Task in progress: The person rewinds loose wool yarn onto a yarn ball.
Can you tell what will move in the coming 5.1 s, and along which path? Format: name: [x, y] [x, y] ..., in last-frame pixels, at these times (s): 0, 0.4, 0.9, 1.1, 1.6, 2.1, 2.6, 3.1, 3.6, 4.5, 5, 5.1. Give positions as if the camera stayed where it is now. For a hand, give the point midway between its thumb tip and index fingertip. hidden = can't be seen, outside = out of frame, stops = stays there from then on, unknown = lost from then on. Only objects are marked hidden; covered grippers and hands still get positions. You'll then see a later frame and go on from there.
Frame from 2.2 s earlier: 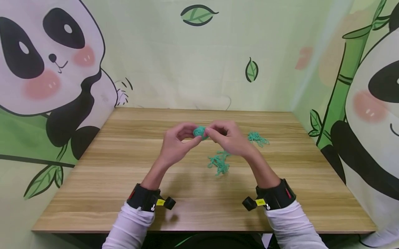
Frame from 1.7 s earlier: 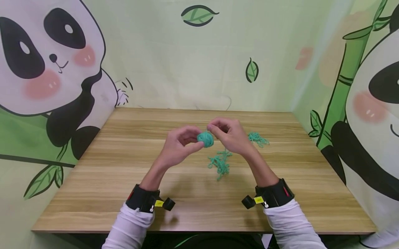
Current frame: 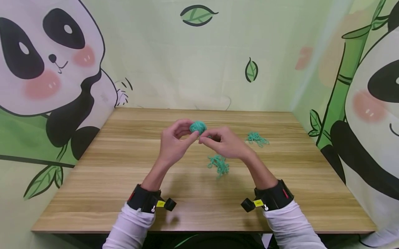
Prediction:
teal yarn ball: [198, 129] [199, 130] [203, 135] [205, 138] [208, 140] [207, 139] [200, 129] [198, 126] [198, 124] [205, 133] [208, 135] [208, 135]
left hand: [195, 128] [196, 130] [199, 134] [201, 137] [202, 139] [201, 138] [196, 129] [194, 126] [195, 124] [201, 133] stops
right hand: [198, 140] [201, 134] [205, 129] [206, 129] [206, 128] [206, 129] [202, 138] [197, 142] [198, 138] [209, 122] stops

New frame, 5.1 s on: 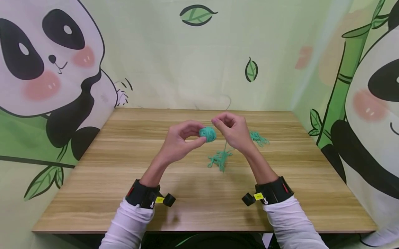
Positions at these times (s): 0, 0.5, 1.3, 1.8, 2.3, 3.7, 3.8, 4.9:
teal yarn ball: [208, 135] [206, 131] [196, 120] [196, 122] [197, 125] [208, 136] [206, 134] [198, 125]
left hand: [203, 134] [201, 131] [191, 121] [193, 123] [195, 126] [201, 135] [201, 134] [195, 125]
right hand: [210, 122] [207, 125] [200, 134] [199, 134] [200, 131] [205, 128] [206, 128] [199, 135]

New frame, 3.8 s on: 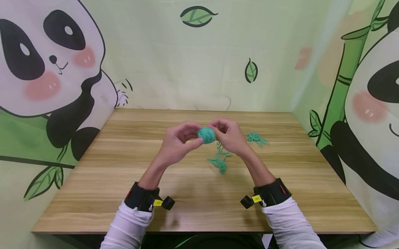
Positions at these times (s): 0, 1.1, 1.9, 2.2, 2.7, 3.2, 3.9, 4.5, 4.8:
teal yarn ball: [206, 135] [198, 125] [201, 131] [206, 137] [208, 139] [206, 135] [198, 124] stops
left hand: [201, 134] [195, 126] [198, 130] [202, 135] [203, 137] [200, 135] [193, 125] [194, 123] [197, 126]
right hand: [205, 129] [199, 136] [203, 129] [206, 124] [206, 125] [204, 129] [201, 136] [200, 135] [203, 133]

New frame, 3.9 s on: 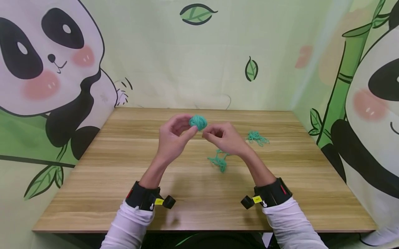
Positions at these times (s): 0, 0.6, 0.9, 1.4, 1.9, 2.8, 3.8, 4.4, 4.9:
teal yarn ball: [198, 123] [198, 124] [200, 125] [198, 125] [195, 121] [204, 132] [204, 129] [199, 124] [200, 127]
left hand: [193, 124] [194, 122] [197, 125] [196, 125] [193, 122] [202, 132] [199, 130] [196, 125] [198, 128]

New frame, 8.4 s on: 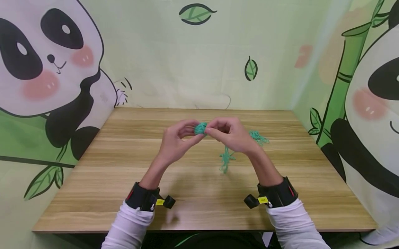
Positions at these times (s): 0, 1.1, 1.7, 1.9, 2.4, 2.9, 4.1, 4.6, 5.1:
teal yarn ball: [201, 129] [208, 137] [205, 132] [202, 128] [197, 122] [197, 123] [207, 139] [208, 141] [204, 132]
left hand: [199, 130] [203, 138] [199, 133] [197, 129] [193, 123] [194, 123] [203, 139] [203, 140] [199, 132]
right hand: [204, 132] [207, 128] [207, 129] [206, 132] [201, 142] [201, 141] [206, 129] stops

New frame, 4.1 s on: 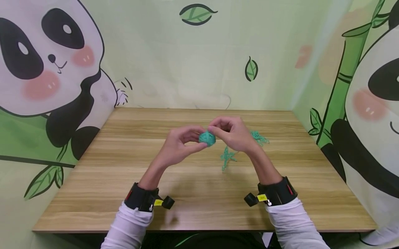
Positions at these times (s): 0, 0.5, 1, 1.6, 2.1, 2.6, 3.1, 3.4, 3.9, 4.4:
teal yarn ball: [208, 139] [209, 141] [205, 132] [193, 118] [194, 120] [198, 125] [204, 135] [208, 139] [211, 143] [206, 137]
left hand: [203, 139] [203, 140] [199, 132] [190, 120] [192, 122] [195, 126] [202, 135] [204, 139] [205, 143] [200, 137]
right hand: [206, 130] [207, 129] [207, 129] [201, 136] [197, 143] [202, 135] [206, 130] stops

